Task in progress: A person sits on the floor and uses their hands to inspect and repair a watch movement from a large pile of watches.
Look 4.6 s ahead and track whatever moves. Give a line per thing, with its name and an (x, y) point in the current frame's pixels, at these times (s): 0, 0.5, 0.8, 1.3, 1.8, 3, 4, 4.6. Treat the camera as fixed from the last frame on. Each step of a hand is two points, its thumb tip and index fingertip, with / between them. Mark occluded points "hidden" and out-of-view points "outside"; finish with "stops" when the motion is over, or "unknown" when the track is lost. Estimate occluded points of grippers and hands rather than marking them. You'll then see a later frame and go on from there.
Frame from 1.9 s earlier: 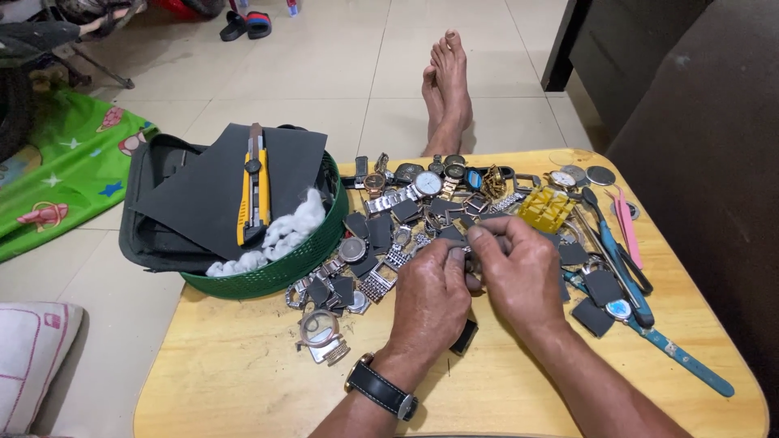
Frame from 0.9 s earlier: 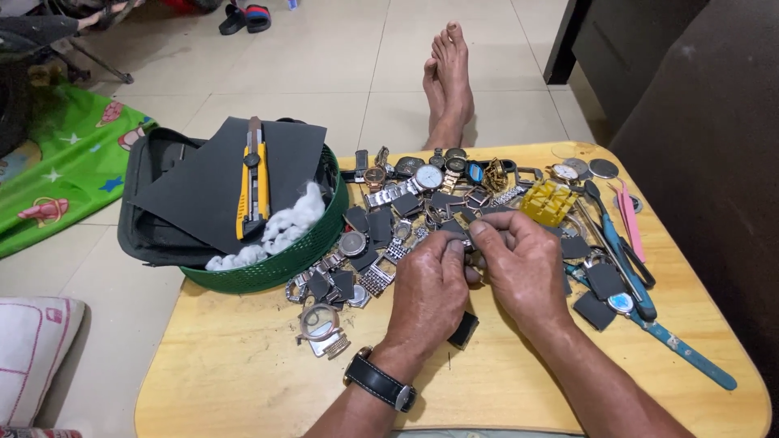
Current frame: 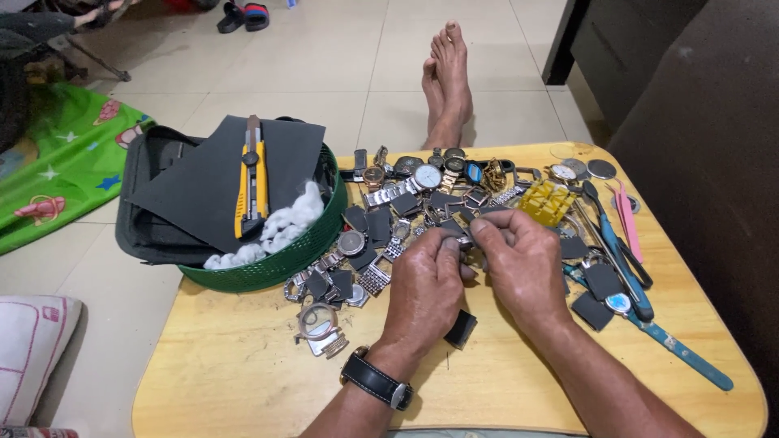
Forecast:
left hand: (450, 242)/(467, 242) (449, 240)/(462, 238) (448, 238)/(464, 238) (455, 241)/(476, 245) (462, 243)/(480, 245) (452, 251)/(473, 254) (452, 252)/(473, 258) (467, 254)/(470, 270)

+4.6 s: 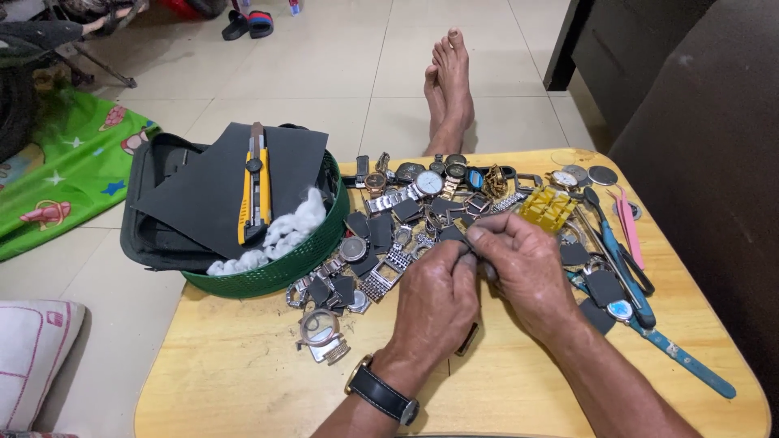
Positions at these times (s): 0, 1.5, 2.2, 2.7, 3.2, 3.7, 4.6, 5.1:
left hand: (468, 260)/(471, 276) (461, 260)/(478, 256) (466, 261)/(483, 257) (480, 265)/(488, 274) (478, 265)/(487, 273) (475, 262)/(483, 270) (466, 254)/(483, 250) (463, 254)/(482, 252)
right hand: (474, 240)/(470, 233) (472, 235)/(473, 232) (476, 231)/(477, 228) (479, 231)/(477, 224) (478, 235)/(477, 225) (485, 229)/(480, 233) (488, 216)/(482, 231) (487, 219)/(486, 212)

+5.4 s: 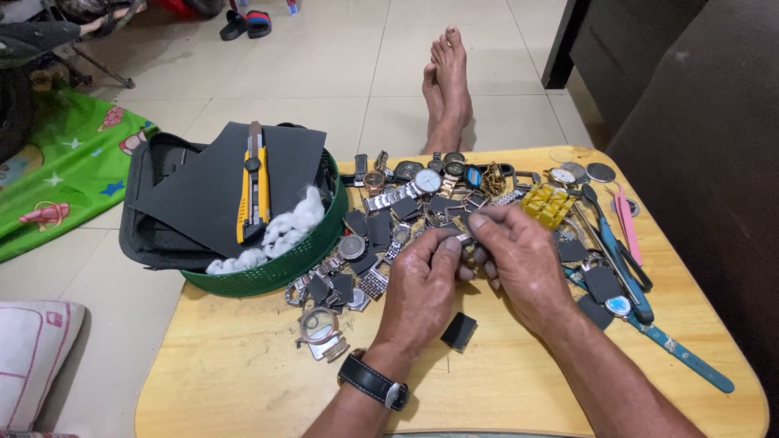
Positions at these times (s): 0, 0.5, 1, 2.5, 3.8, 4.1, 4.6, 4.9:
left hand: (452, 241)/(470, 241) (452, 239)/(470, 246) (457, 249)/(474, 255) (464, 257)/(478, 251) (449, 247)/(466, 251) stops
right hand: (477, 220)/(473, 219) (474, 218)/(474, 221) (471, 222)/(468, 223) (476, 219)/(478, 215) (475, 229)/(476, 223) (476, 233)/(475, 229) (474, 230)/(465, 232) (475, 236)/(465, 234)

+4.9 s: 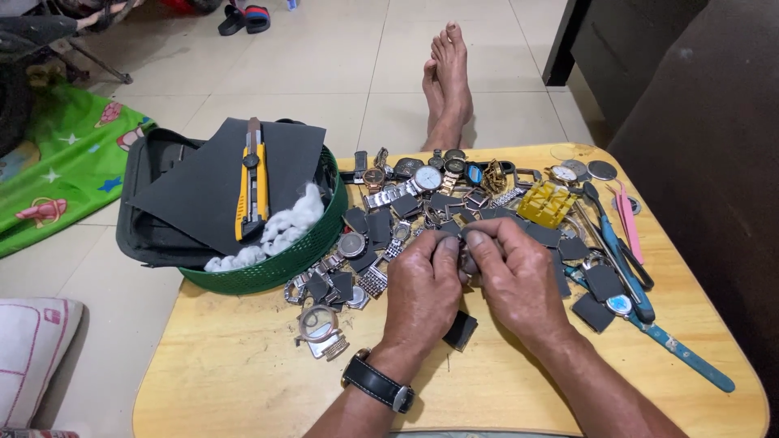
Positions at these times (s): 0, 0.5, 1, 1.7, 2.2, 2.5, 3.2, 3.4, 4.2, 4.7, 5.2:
left hand: (447, 244)/(461, 246) (446, 240)/(459, 242) (452, 242)/(468, 246) (444, 243)/(461, 243) (447, 242)/(464, 244) (466, 249)/(475, 249) (460, 248)/(467, 246) (465, 254)/(473, 253) (468, 260)/(472, 258) (458, 249)/(467, 247) (451, 248)/(463, 244)

